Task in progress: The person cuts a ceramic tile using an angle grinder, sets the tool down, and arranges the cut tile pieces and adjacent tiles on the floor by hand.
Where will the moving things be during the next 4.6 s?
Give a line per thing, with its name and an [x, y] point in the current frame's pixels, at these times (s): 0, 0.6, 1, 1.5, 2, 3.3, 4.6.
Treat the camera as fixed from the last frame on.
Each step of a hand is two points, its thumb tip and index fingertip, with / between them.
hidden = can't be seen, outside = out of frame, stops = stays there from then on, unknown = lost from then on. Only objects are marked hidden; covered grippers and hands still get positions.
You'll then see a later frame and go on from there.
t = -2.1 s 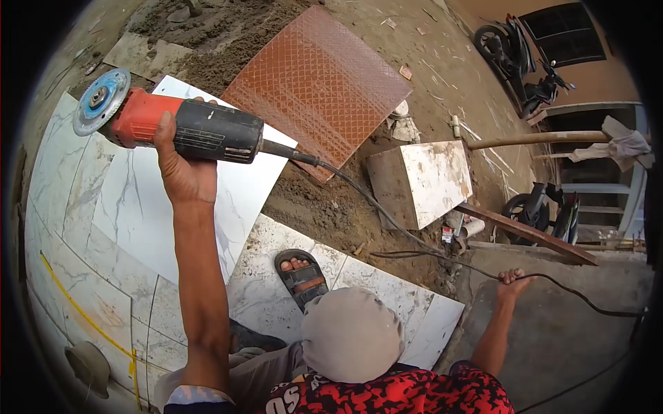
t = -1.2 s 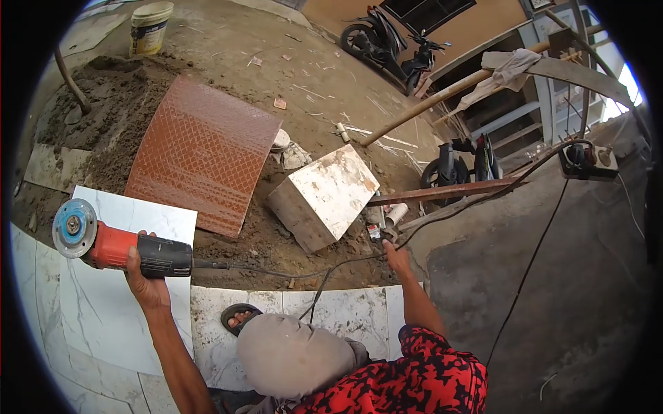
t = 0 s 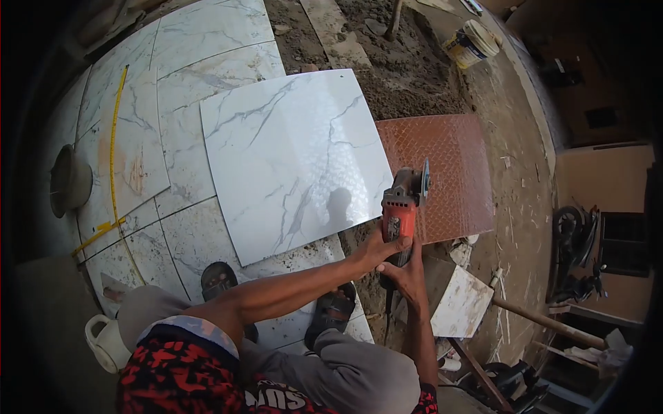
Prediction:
red and black angle grinder: [400, 219] [372, 211] [345, 214] [365, 237] [355, 245] [368, 257] [298, 270]
left hand: [405, 238]/[397, 221] [371, 224]/[364, 213] [328, 221]/[332, 212] [339, 230]/[365, 221] [330, 236]/[356, 229] [354, 241]/[378, 242] [143, 185]/[151, 190]
right hand: [375, 266]/[408, 225] [372, 254]/[364, 230] [355, 261]/[344, 228] [359, 277]/[373, 236] [350, 286]/[353, 252] [367, 289]/[370, 263] [314, 304]/[323, 273]

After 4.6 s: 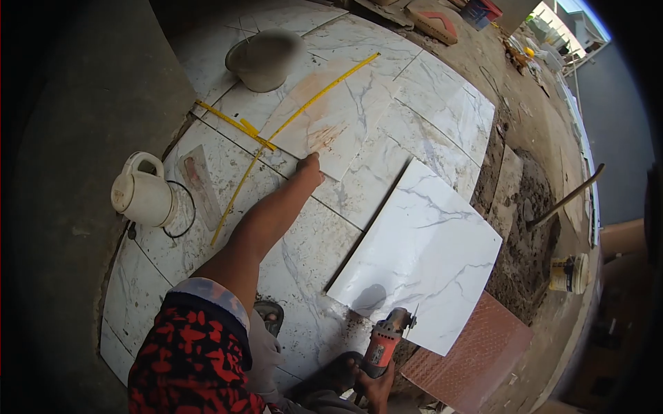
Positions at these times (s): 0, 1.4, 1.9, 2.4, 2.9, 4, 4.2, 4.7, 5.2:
red and black angle grinder: [382, 345] [368, 326] [346, 335] stops
rust-stained white marble tile: [322, 114] [338, 96] [345, 100] [343, 108] [347, 170] [382, 217] [392, 232] [430, 259] [428, 262]
left hand: [317, 151]/[313, 159] [323, 119]/[324, 119] [331, 122]/[333, 121] [341, 131]/[343, 128] [350, 212]/[359, 208] [302, 169]/[318, 193] [314, 188]/[326, 207] [369, 205]/[363, 219] [369, 214]/[363, 230]
right hand: [356, 371]/[379, 357] [365, 351]/[389, 328] [359, 359]/[367, 331] [360, 357]/[367, 331] [385, 236]/[371, 220] [413, 292]/[406, 263] [411, 319]/[412, 290] [417, 339]/[419, 322] [415, 335]/[415, 325]

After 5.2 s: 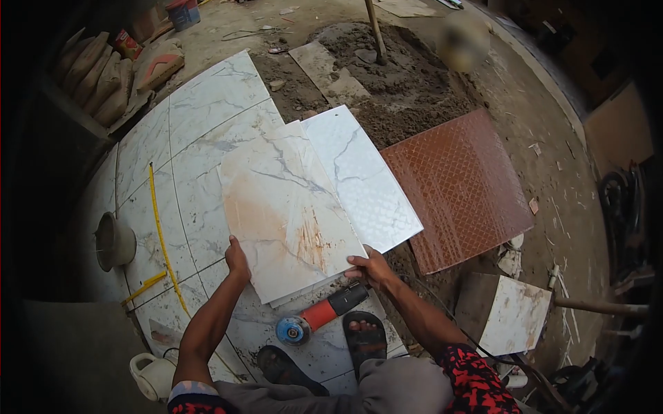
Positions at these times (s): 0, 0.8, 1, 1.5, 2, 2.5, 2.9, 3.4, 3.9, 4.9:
rust-stained white marble tile: [287, 209] [296, 217] [297, 216] [298, 216] [300, 214] [299, 213] [298, 213] [298, 212] [298, 212] [303, 204]
left hand: [230, 236]/[244, 246] [244, 240]/[246, 248] [246, 241]/[247, 249] [249, 241]/[248, 251] [248, 240]/[246, 251] [243, 229]/[236, 220] [241, 230]/[236, 218] [243, 229]/[238, 217] [243, 230]/[235, 218] [278, 138]/[268, 132]
right hand: [348, 261]/[345, 251] [367, 256]/[365, 261] [368, 258]/[366, 262] [369, 261]/[367, 264] [370, 260]/[369, 265] stops

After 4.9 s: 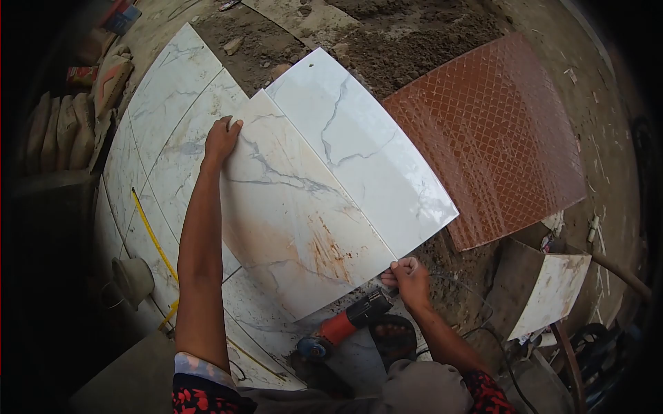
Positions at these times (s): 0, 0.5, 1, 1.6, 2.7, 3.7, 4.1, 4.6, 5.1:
red and black angle grinder: [340, 327] [340, 327] [340, 327] [340, 327] [340, 327] [348, 329] [380, 344] [382, 323] [408, 314]
rust-stained white marble tile: [293, 207] [293, 206] [296, 206] [301, 212] [290, 212] [271, 241] stops
left hand: [241, 122]/[228, 117] [240, 122]/[230, 117] [241, 122]/[229, 117] [239, 121]/[228, 115] [244, 134]/[228, 117] [223, 321]/[228, 319] [339, 376]/[349, 334] [366, 357]/[382, 300] [373, 328]/[414, 300]
right hand: [394, 263]/[395, 267] [394, 262]/[395, 266] [394, 262]/[395, 266] [394, 262]/[394, 265] [395, 261]/[395, 265] [366, 340]/[350, 323] [373, 376]/[375, 340] [384, 367]/[382, 324] [399, 358]/[399, 324]

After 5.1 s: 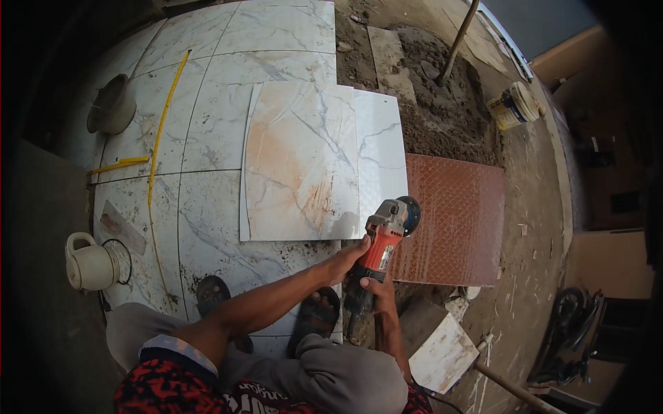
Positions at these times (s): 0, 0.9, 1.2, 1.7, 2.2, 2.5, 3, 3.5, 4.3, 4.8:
red and black angle grinder: [380, 249] [374, 251] [393, 235] [368, 131] [356, 98] stops
left hand: [366, 236]/[384, 247] [360, 227]/[381, 234] [362, 210]/[362, 209] [316, 199]/[315, 156] stops
right hand: [362, 281]/[362, 263] [357, 282]/[364, 263] [373, 266]/[380, 251] [358, 155]/[361, 150] [345, 111]/[347, 116] stops

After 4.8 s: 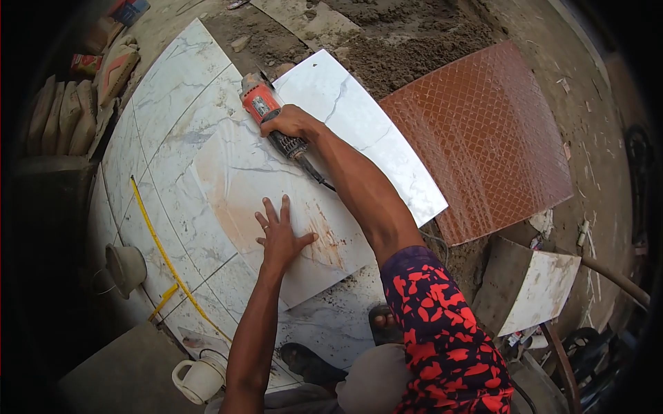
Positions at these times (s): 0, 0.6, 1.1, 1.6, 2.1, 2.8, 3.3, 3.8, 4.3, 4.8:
red and black angle grinder: [266, 110] [268, 112] [269, 114] [270, 117] [273, 122] [279, 129] [283, 133] [286, 138] [289, 142] [292, 146]
right hand: [264, 135]/[279, 132] [264, 138]/[279, 134] [266, 142]/[280, 137] [268, 145]/[283, 140] [271, 150]/[286, 145] [277, 157]/[292, 152] [281, 163]/[296, 158] [286, 168]/[299, 163] unknown

